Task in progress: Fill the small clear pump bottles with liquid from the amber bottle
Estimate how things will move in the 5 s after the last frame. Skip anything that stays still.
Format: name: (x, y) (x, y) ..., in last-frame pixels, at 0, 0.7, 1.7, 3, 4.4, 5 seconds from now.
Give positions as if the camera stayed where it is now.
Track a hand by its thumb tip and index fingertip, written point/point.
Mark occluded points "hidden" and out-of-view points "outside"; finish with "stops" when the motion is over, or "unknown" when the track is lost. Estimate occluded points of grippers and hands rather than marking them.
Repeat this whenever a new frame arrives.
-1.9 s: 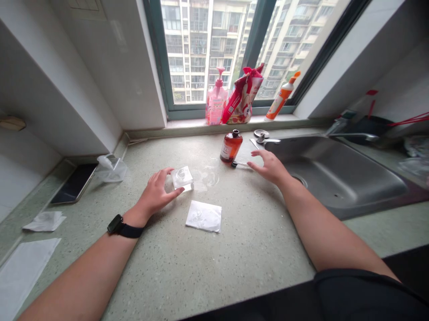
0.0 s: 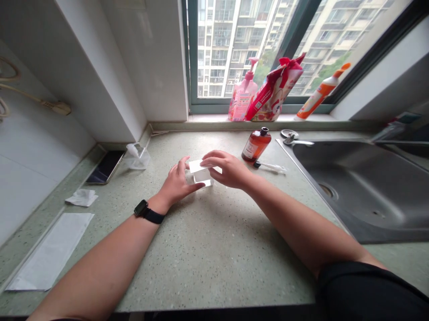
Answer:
folded white tissue: (198, 166) (199, 168) (222, 162) (222, 183) (230, 210) (230, 210)
white pump head with tube: (275, 169) (275, 169) (275, 169) (275, 169) (275, 169) (282, 156)
left hand: (206, 185)/(190, 158) (209, 190)/(193, 155) (210, 191)/(196, 157) (209, 193)/(197, 157) (206, 187)/(196, 170) (204, 183)/(193, 168)
right hand: (210, 169)/(199, 169) (205, 173)/(202, 179) (223, 159)/(225, 170) (215, 173)/(222, 184) (269, 158)/(270, 158) (275, 163)/(275, 161)

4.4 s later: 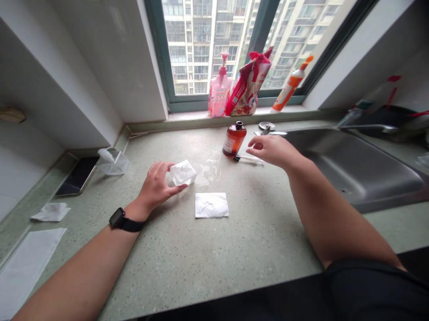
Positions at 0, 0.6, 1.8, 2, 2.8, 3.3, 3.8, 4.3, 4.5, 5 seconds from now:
white pump head with tube: (253, 160) (250, 148) (195, 162) (190, 163) (183, 163) (182, 160) (180, 161) (184, 161) stops
right hand: (246, 152)/(247, 151) (250, 156)/(251, 154) (194, 171)/(192, 164) (188, 172)/(188, 165) (185, 174)/(176, 157) (195, 165)/(179, 147) (199, 171)/(174, 151) (198, 165)/(180, 144) (197, 171)/(175, 148) (197, 169)/(178, 153)

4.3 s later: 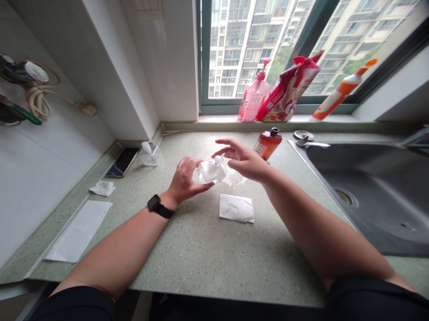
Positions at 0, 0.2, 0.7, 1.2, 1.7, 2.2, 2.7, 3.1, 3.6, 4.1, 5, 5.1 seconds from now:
right hand: (229, 166)/(214, 144) (229, 171)/(210, 147) (227, 169)/(211, 152) (222, 168)/(212, 157) (217, 171)/(210, 162) (214, 175)/(216, 165) (213, 175)/(214, 164) (215, 175)/(211, 165) (213, 174)/(213, 167) (211, 173)/(211, 166) (208, 172)/(207, 164) (207, 173)/(207, 164)

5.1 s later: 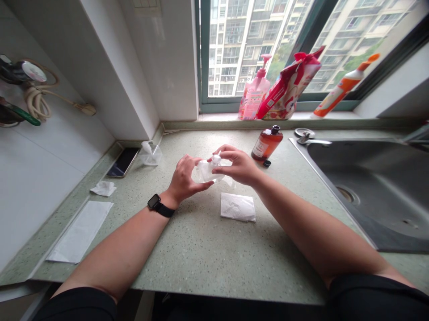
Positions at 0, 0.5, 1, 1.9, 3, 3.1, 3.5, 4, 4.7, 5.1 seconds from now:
small clear square bottle: (204, 171) (204, 170) (205, 171) (255, 144) (292, 148) (293, 149) (290, 151) stops
white pump head with tube: (216, 160) (215, 158) (216, 158) (271, 120) (303, 134) (303, 134) (297, 139) stops
small clear square bottle: (151, 156) (151, 156) (151, 156) (151, 156) (151, 156) (151, 156) (151, 156) (151, 156) (153, 156) (199, 165)
white pump head with tube: (145, 145) (145, 145) (145, 145) (145, 145) (145, 145) (145, 145) (145, 145) (145, 145) (148, 148) (203, 160)
left hand: (214, 183)/(203, 163) (214, 182)/(203, 163) (214, 182)/(204, 163) (201, 171)/(202, 155) (202, 168)/(205, 164) (203, 168)/(206, 166) (202, 168)/(206, 168) (199, 167)/(201, 159) (160, 156)/(146, 151) (204, 173)/(191, 155)
right hand: (208, 172)/(207, 163) (208, 170)/(207, 164) (208, 170)/(208, 166) (238, 136)/(235, 135) (288, 139)/(287, 138) stops

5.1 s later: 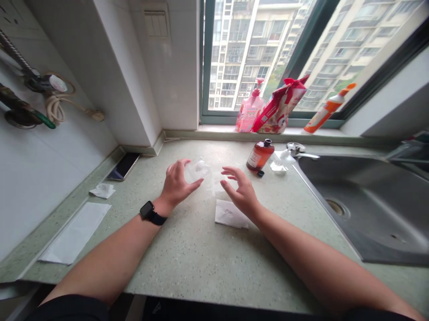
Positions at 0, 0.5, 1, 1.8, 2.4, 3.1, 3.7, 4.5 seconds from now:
small clear square bottle: (197, 172) (210, 187) (209, 188) (210, 188) (210, 183) (207, 181) (209, 184) (209, 186)
white pump head with tube: (200, 167) (221, 183) (221, 184) (221, 184) (222, 179) (224, 176) (220, 179) (223, 183)
left hand: (202, 180)/(190, 162) (217, 198)/(212, 176) (217, 198)/(212, 177) (218, 202)/(212, 178) (215, 196)/(209, 174) (215, 192)/(206, 171) (216, 196)/(210, 174) (216, 197)/(212, 175)
right hand: (220, 183)/(220, 171) (214, 188)/(221, 182) (215, 187)/(219, 183) (215, 188)/(217, 182) (225, 179)/(227, 168) (224, 179)/(228, 172) (218, 185)/(224, 173) (216, 189)/(219, 180)

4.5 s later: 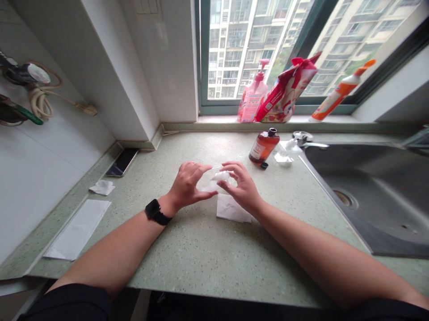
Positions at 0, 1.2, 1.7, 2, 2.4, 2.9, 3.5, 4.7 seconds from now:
small clear square bottle: (210, 180) (209, 180) (209, 177) (209, 180) (209, 178) (210, 178) (207, 174) (199, 166)
white pump head with tube: (223, 177) (223, 176) (220, 173) (222, 175) (221, 174) (227, 175) (240, 167) (276, 169)
left hand: (217, 192)/(212, 169) (217, 192)/(212, 169) (216, 189)/(209, 167) (216, 191)/(212, 169) (216, 190)/(210, 168) (215, 190)/(211, 168) (213, 185)/(207, 164) (205, 176)/(195, 157)
right hand: (216, 183)/(220, 174) (217, 181)/(219, 174) (221, 178)/(223, 173) (217, 183)/(216, 173) (219, 180)/(222, 172) (220, 182)/(225, 174) (234, 175)/(232, 157) (284, 174)/(280, 171)

